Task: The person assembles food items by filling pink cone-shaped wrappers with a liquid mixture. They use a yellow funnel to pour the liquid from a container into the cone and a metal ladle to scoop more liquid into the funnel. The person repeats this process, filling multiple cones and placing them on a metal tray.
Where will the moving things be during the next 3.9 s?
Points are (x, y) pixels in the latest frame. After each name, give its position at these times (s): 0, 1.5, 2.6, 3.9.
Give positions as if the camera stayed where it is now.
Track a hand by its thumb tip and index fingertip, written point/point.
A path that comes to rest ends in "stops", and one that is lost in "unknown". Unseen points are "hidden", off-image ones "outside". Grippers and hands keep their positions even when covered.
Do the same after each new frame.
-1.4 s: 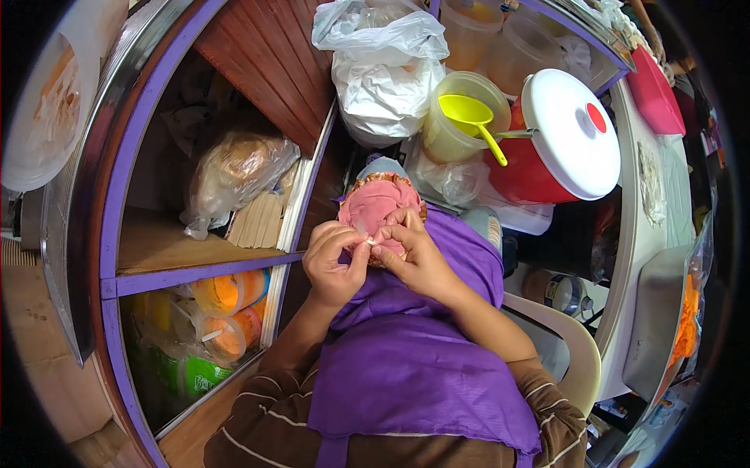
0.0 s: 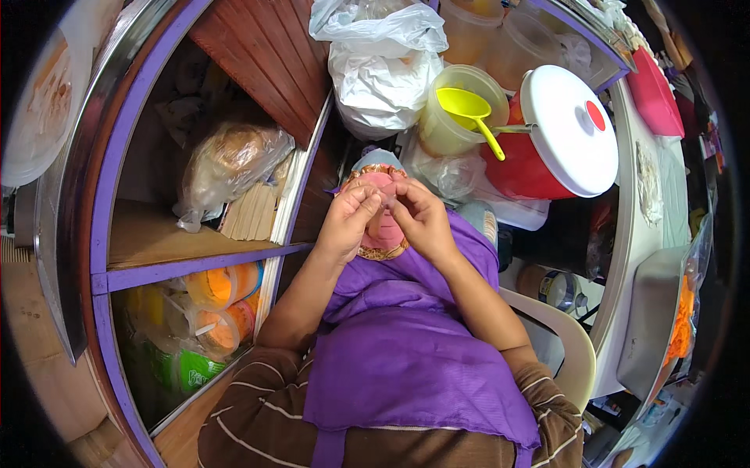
narrow clear plastic sleeve: (386, 201) (406, 218) hidden hidden
left hand: (378, 196)/(386, 200) (395, 224)/(391, 229) unknown
right hand: (387, 206)/(385, 195) (426, 200)/(425, 211) (492, 300)/(483, 260) (382, 196)/(382, 168)

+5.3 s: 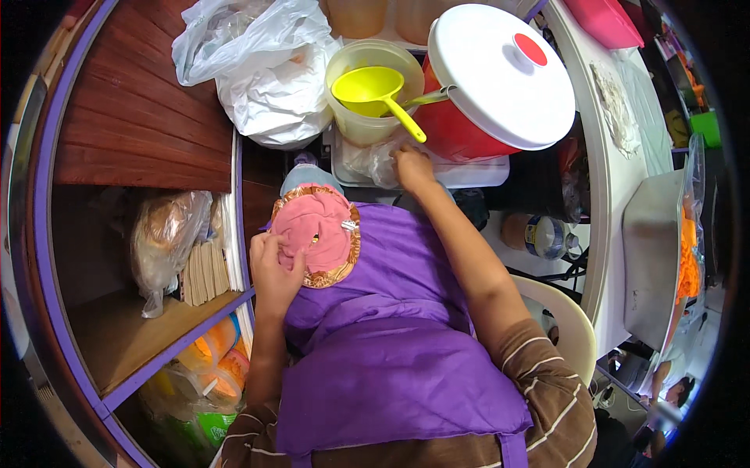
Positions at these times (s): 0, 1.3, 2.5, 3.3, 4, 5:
narrow clear plastic sleeve: hidden (421, 175) (248, 297) (300, 227) (300, 132) (323, 122)
yellow funnel with handle: (369, 90) (369, 90) (369, 90) (369, 90) (370, 87) (387, 45)
left hand: (298, 252)/(288, 245) (382, 141)/(409, 143) (217, 249)/(206, 214) (310, 197)/(315, 170) (303, 108)/(301, 101) (319, 101)/(308, 96)
right hand: (395, 162)/(396, 159) (465, 178)/(449, 179) (354, 215)/(334, 160) (296, 190)/(291, 118) (404, 118)/(410, 110) (446, 139)/(458, 110)

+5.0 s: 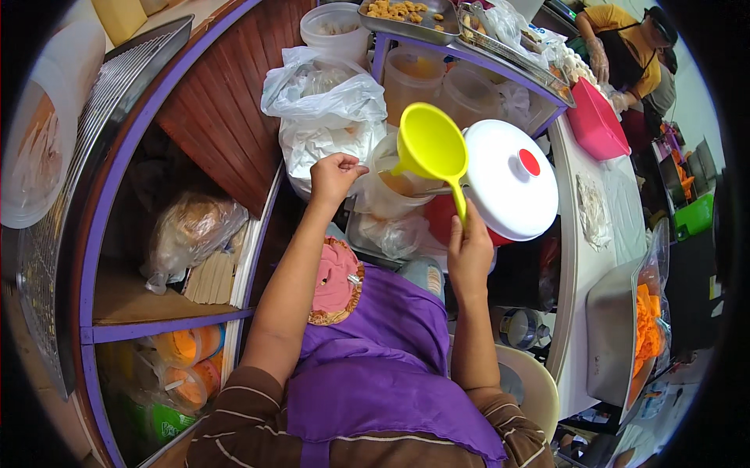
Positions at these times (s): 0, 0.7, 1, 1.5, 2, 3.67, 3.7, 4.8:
narrow clear plastic sleeve: (362, 187) (371, 192) (372, 192) (371, 195) (349, 191) hidden hidden (351, 144)
yellow funnel with handle: (431, 143) (429, 127) (428, 131) (427, 130) (361, 125) (337, 134) (338, 133) (359, 85)
metal ladle: (438, 191) (438, 191) (438, 191) (438, 191) (438, 191) (493, 164) (498, 161) (536, 121)
left hand: (365, 170)/(356, 163) (377, 171)/(372, 169) (378, 171)/(373, 170) (383, 173)/(376, 161) (347, 174)/(351, 170) (341, 173)/(346, 167) (343, 173)/(348, 167) (361, 142)/(369, 135)
right hand: (456, 220)/(468, 201) (461, 214)/(472, 195) (460, 218)/(470, 200) (469, 215)/(477, 196) (470, 183)/(475, 168) (555, 176)/(545, 172) (560, 173)/(550, 169) (614, 177)/(606, 165)

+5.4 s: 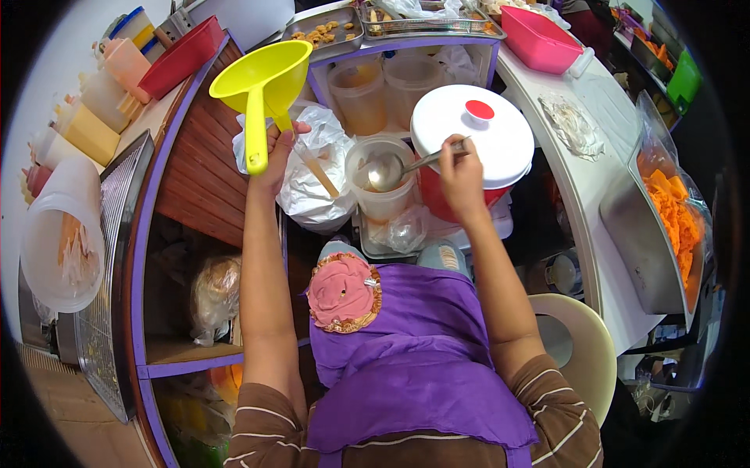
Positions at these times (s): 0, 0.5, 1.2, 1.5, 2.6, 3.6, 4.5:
narrow clear plastic sleeve: (316, 170) (322, 172) (323, 181) (311, 177) (315, 183) (322, 209) (295, 263)
yellow funnel with handle: (262, 77) (267, 70) (358, 94) (376, 160) (370, 172) stops
metal ladle: (416, 164) (404, 173) (409, 172) stops
left hand: (288, 131)/(298, 126) (293, 123)/(301, 119) (304, 139)/(309, 137) (287, 125)/(293, 124) (309, 145)/(329, 145) (289, 174)/(302, 179) (294, 271)/(299, 272)
right hand: (445, 146)/(447, 146) (398, 166)/(410, 154) (380, 136)/(385, 141) (386, 191)/(395, 185) (298, 122)/(289, 108) (344, 171)/(342, 163) (300, 280)/(307, 265)

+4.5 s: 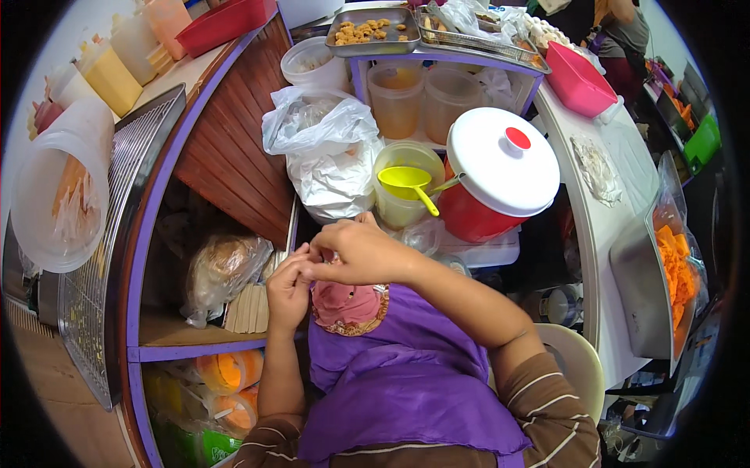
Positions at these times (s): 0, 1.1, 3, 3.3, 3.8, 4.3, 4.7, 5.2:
narrow clear plastic sleeve: (316, 257) (338, 266) hidden hidden hidden hidden hidden hidden
small white plastic bag with contents: (471, 20) (471, 20) (496, 22) (489, 10) outside (154, 58) (148, 81) (149, 73)
left hand: (314, 266)/(318, 267) (334, 268)/(342, 266) (338, 282)/(342, 282) (341, 282)/(348, 282) (341, 288)/(349, 287) (353, 296)/(359, 296) (347, 302)/(354, 296) (347, 305)/(354, 299)
right hand: (322, 276)/(330, 262) (344, 274)/(340, 265) (521, 51)/(533, 47) (523, 36)/(525, 22) outside (195, 36)/(199, 30) (156, 51)/(164, 37) (120, 89)/(122, 85)

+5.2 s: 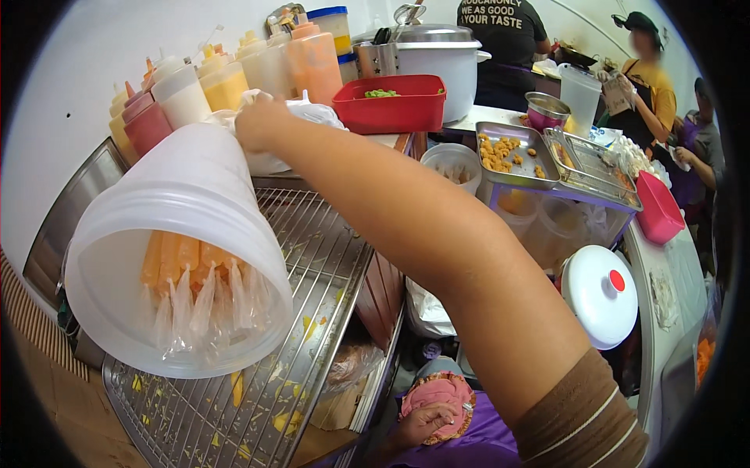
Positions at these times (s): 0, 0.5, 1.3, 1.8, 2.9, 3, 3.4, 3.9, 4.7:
narrow clear plastic sleeve: hidden hidden (469, 406) (474, 400) (487, 410) (490, 410) (460, 419) (459, 421) (469, 407)
left hand: (448, 421)/(454, 415) (452, 418)/(458, 414) (467, 403)/(470, 406) (473, 404)/(472, 405) (485, 407)/(485, 407) (486, 408)/(486, 407) (463, 413)/(467, 413) (463, 411)/(463, 411) (467, 412)/(467, 407)
right hand: (249, 130)/(248, 125) (296, 29)/(301, 11) (476, 413)/(479, 405) (486, 411)/(488, 400) (491, 405)/(487, 404) (493, 405)/(488, 405) (472, 422)/(472, 415) (473, 417)/(466, 418) (470, 418)/(471, 413)

